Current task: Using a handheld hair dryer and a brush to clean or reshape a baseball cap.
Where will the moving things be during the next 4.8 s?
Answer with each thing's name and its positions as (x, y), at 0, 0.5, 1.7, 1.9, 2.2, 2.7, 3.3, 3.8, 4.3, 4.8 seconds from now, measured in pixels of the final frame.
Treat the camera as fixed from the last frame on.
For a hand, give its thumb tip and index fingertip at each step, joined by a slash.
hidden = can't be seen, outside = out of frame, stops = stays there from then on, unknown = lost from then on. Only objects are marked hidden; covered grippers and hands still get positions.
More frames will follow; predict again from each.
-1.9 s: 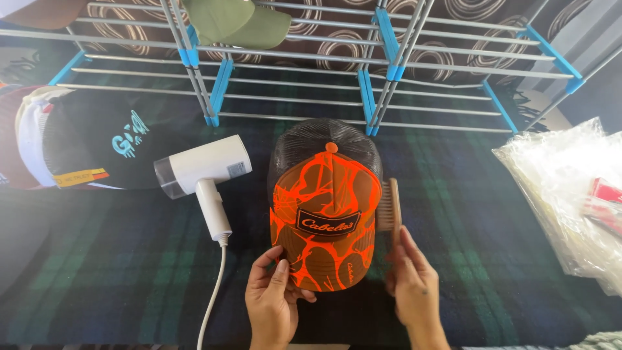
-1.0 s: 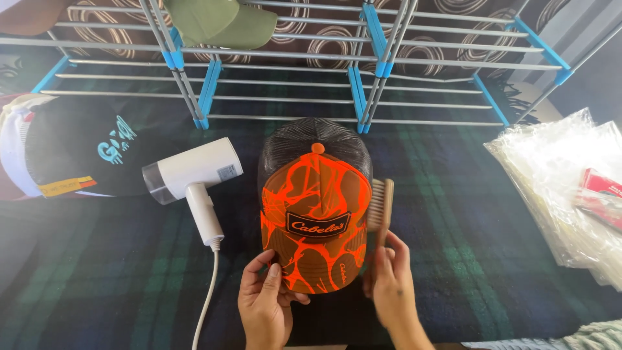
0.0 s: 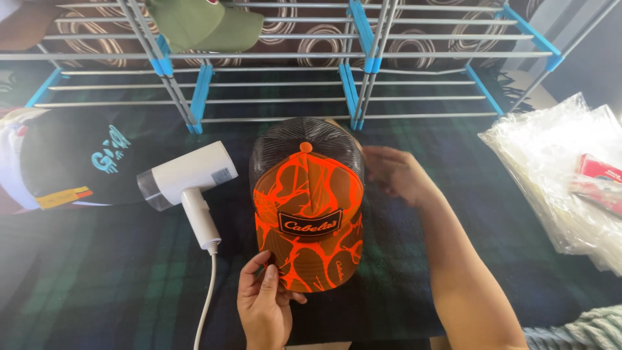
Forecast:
wooden bristle brush: (348, 136) (376, 187) (314, 83) (276, 136) (290, 114) (318, 72) (212, 127) (229, 183) (234, 190) (224, 186)
orange camo mesh cap: (307, 204) (308, 204) (309, 206) (311, 206) (310, 205) (295, 213) (295, 213) (305, 205) stops
left hand: (269, 270)/(270, 257) (271, 270)/(271, 256) (274, 269)/(274, 253) (276, 269)/(276, 253) (275, 267)/(275, 252) (265, 293)/(251, 272) (205, 187)/(215, 167) (218, 218)/(218, 196) (234, 236)/(223, 210) (222, 241)/(208, 213)
right hand: (376, 170)/(362, 154) (392, 218)/(386, 204) (355, 87)/(345, 79) (323, 116)/(312, 116) (302, 114)/(305, 124) (359, 125)/(360, 97) (317, 212)/(314, 216) (329, 178)/(332, 145) stops

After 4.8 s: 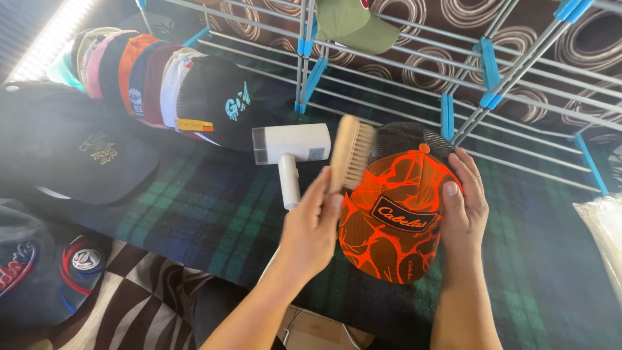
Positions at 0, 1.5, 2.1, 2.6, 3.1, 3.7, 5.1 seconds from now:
wooden bristle brush: (349, 156) (328, 195) (375, 119) (358, 113) (345, 149) (409, 96) (371, 190)
left hand: (332, 199)/(324, 173) (314, 221)/(313, 203) (349, 130)/(350, 135) (328, 144)/(337, 130) (320, 189)/(324, 168) (374, 99)/(372, 106) (327, 216)/(343, 196)

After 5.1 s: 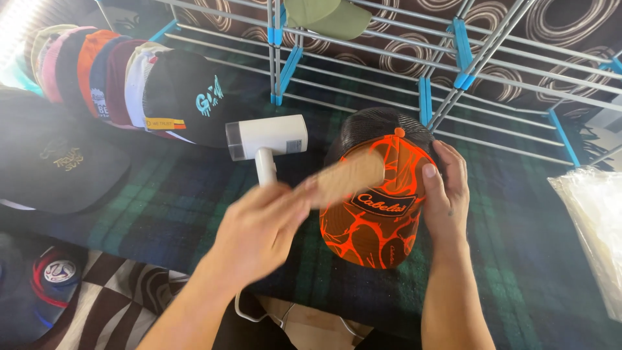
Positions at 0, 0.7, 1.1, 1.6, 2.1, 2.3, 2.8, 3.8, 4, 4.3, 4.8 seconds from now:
wooden bristle brush: (346, 179) (394, 160) (351, 152) (327, 175) (353, 242) (423, 247) (440, 146) (464, 185) (437, 214) (393, 237) (487, 229)
left hand: (303, 208)/(318, 186) (343, 180)/(362, 158) (314, 187)/(320, 158) (306, 220)/(305, 192) (341, 289)/(321, 258) (389, 303)/(383, 271) (351, 250)/(361, 247) (346, 249)/(356, 245) stops
right hand: (431, 167)/(435, 145) (444, 162)/(438, 144) (437, 162)/(433, 140) (431, 157)/(435, 142) (446, 272)/(428, 250) (396, 287)/(410, 262) (466, 183)/(471, 146) (466, 224)/(481, 200) (441, 246)/(451, 227) (418, 265)/(420, 249) (498, 261)/(497, 247)

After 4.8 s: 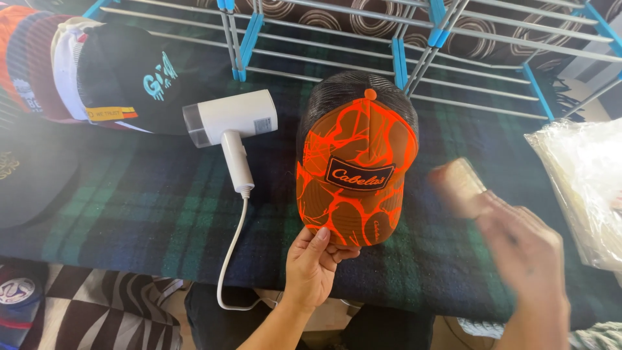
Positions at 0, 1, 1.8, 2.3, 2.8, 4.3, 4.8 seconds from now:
wooden bristle brush: (464, 191) (368, 248) (306, 179) (308, 248) (310, 191) (445, 159) (422, 121)
left hand: (324, 229)/(334, 221) (322, 230)/(333, 223) (324, 236)/(332, 217) (339, 246)/(340, 238) (335, 240)/(334, 215) (333, 239)/(326, 223) (332, 238)/(326, 217)
right hand: (475, 222)/(474, 208) (409, 268)/(400, 246) (364, 212)/(329, 184) (367, 257)/(332, 240) (360, 223)/(327, 195) (442, 197)/(454, 175) (447, 163)/(432, 129)

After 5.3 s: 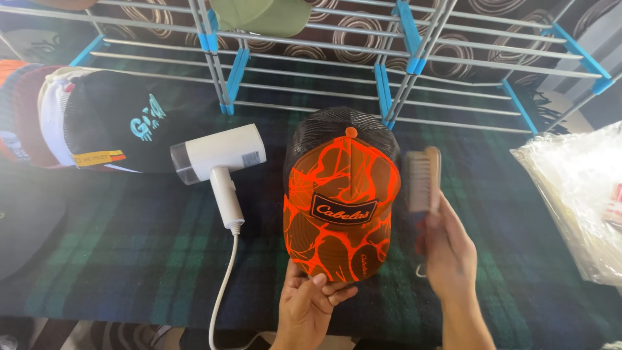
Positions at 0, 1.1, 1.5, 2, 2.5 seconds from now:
wooden bristle brush: (426, 183) (408, 110) (430, 121) (373, 127) hidden
left hand: (323, 278)/(314, 258) (324, 277)/(315, 252) (322, 274)/(311, 254) (321, 274)/(312, 251) (319, 273)/(303, 240)
right hand: (426, 219)/(426, 193) (424, 131)/(417, 125) (439, 151)/(433, 139) (418, 152)/(409, 131) (406, 145)/(390, 145)

